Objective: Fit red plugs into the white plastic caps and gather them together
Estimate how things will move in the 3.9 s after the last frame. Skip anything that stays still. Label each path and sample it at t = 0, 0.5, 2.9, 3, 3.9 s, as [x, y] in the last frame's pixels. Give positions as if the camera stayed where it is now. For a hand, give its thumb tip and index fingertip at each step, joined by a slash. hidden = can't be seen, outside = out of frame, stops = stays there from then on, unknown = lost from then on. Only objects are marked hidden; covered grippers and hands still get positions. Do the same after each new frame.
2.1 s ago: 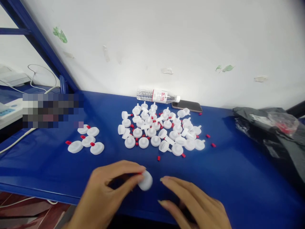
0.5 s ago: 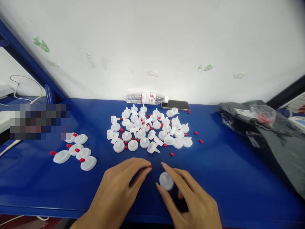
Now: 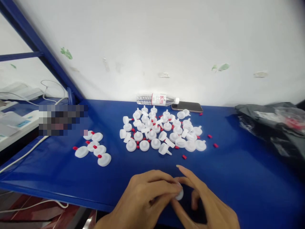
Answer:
white plastic cap: [179, 192] [113, 162] [86, 155] stops
white plastic cap: hidden hidden [133, 166] [118, 163] [108, 162]
left hand: [174, 192]/[187, 194] [111, 162]/[115, 156] [127, 168]/[131, 165] [112, 166]/[114, 161] [152, 161]/[163, 145]
right hand: [179, 191]/[180, 169] [185, 180]/[181, 171] unknown

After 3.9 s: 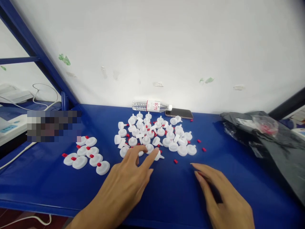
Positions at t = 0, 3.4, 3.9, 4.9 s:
small red plug: [175, 162] [175, 162] [168, 162] [142, 179]
left hand: [146, 166]/[157, 150] [140, 184]/[142, 171] [144, 189]/[143, 170] [145, 192]/[142, 167]
right hand: [202, 178]/[194, 167] [169, 179]/[170, 164] [169, 164]/[170, 164] [145, 177]/[141, 181]

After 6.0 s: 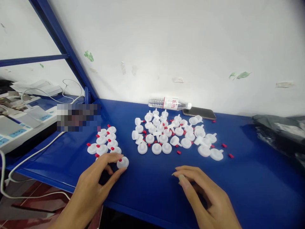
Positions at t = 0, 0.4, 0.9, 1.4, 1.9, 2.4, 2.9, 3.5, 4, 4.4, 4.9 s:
white plastic cap: [123, 163] [115, 145] stops
white plastic cap: [217, 155] [217, 155] [216, 153] [168, 188] [162, 175] [162, 177] [163, 178] [162, 180] [152, 182] [113, 160] [113, 160]
small red plug: [120, 160] [111, 141] stops
small red plug: [231, 156] [231, 156] [231, 156] [231, 156] [231, 156] [199, 157] hidden hidden [155, 180] [109, 157] [109, 157]
left hand: [123, 167]/[120, 156] [116, 148]/[111, 140] [111, 152]/[110, 136] [174, 197]/[180, 178] [171, 183]/[172, 167] [172, 183]/[173, 171] [171, 185]/[173, 172] [172, 192]/[170, 166] [158, 183]/[165, 174] [119, 162]/[113, 143] [142, 151]/[145, 150]
right hand: [182, 178]/[173, 172] [192, 177]/[184, 172] [226, 153]/[222, 151] [213, 177]/[207, 165] [230, 154]/[229, 156] [199, 158]/[200, 157] [196, 155]/[195, 155] [178, 182]/[166, 179] [155, 183]/[155, 170] [189, 164]/[183, 160] [183, 152]/[181, 156]

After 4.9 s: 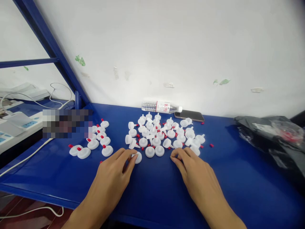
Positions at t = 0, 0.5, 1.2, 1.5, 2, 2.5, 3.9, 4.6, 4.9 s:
white plastic cap: [137, 157] [143, 169] [151, 183] [148, 183] [124, 173] hidden [111, 163] stops
white plastic cap: [150, 152] [150, 152] [150, 152] [150, 152] [150, 152] [150, 152] [161, 172] [162, 177] [162, 177]
small red plug: [212, 146] [212, 146] [212, 146] [212, 146] [212, 146] hidden [206, 151] [165, 172] [165, 171]
left hand: [136, 155]/[138, 154] [144, 175]/[147, 162] [149, 188]/[153, 167] [147, 186]/[150, 160] [125, 176]/[124, 159] [131, 167]/[134, 152] [162, 178]/[167, 168] [166, 181]/[171, 171] [165, 183]/[165, 161]
right hand: [175, 154]/[174, 158] [177, 161]/[170, 155] [158, 181]/[149, 179] [156, 182]/[147, 182] [168, 167]/[164, 162] [197, 151]/[196, 146] [209, 153]/[206, 153] [167, 173]/[159, 170] [166, 173]/[157, 172]

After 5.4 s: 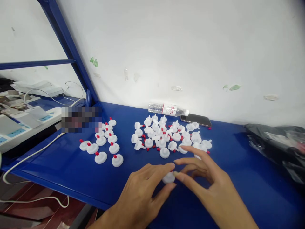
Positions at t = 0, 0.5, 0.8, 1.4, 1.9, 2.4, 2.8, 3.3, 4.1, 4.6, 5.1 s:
white plastic cap: [168, 177] [128, 130] [126, 130] [126, 130] [126, 130] [126, 130] [126, 130] [126, 130] [122, 126] [121, 125] [120, 124]
white plastic cap: [138, 125] [138, 125] [138, 125] [138, 125] [138, 125] [138, 125] [138, 125] [138, 125] [138, 125] [138, 125] [133, 120]
small red plug: [172, 170] hidden hidden hidden hidden hidden hidden [127, 125] hidden hidden hidden
left hand: [170, 182]/[174, 166] [133, 131]/[132, 125] [130, 131]/[132, 123] [118, 123]/[118, 125] [121, 127]/[118, 125] [117, 126]/[115, 124] [119, 125]/[118, 125] [128, 125]/[127, 125] [122, 124]/[122, 125] [132, 120]/[129, 114] [139, 122]/[136, 121]
right hand: [180, 169]/[181, 149] [208, 155]/[208, 141] [211, 154]/[210, 142] [213, 154]/[208, 147] [210, 156]/[205, 148] [211, 157]/[204, 149] [212, 158]/[205, 151] [214, 158]/[207, 154] [211, 158]/[205, 154] [212, 156]/[205, 152] [214, 157]/[206, 152]

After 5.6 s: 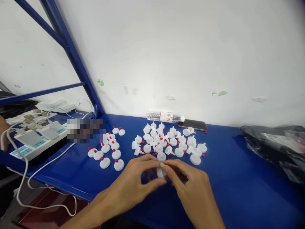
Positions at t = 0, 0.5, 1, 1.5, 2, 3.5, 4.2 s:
white plastic cap: [161, 172] [153, 178] [155, 182] [152, 186] [148, 184] [129, 172] [129, 172]
white plastic cap: [195, 159] [195, 159] [195, 159] [195, 159] [195, 159] [195, 159] [164, 176]
left hand: [164, 179]/[169, 170] [152, 183]/[154, 171] [154, 186]/[154, 164] [152, 187]/[153, 164] [149, 185]/[153, 179] [159, 187]/[166, 177] [167, 181]/[166, 165]
right hand: [165, 165]/[161, 164] [186, 156]/[192, 169] [154, 174]/[151, 176] [151, 179]/[146, 172] [192, 152]/[191, 154] [198, 155]/[205, 162] [196, 161]/[195, 164]

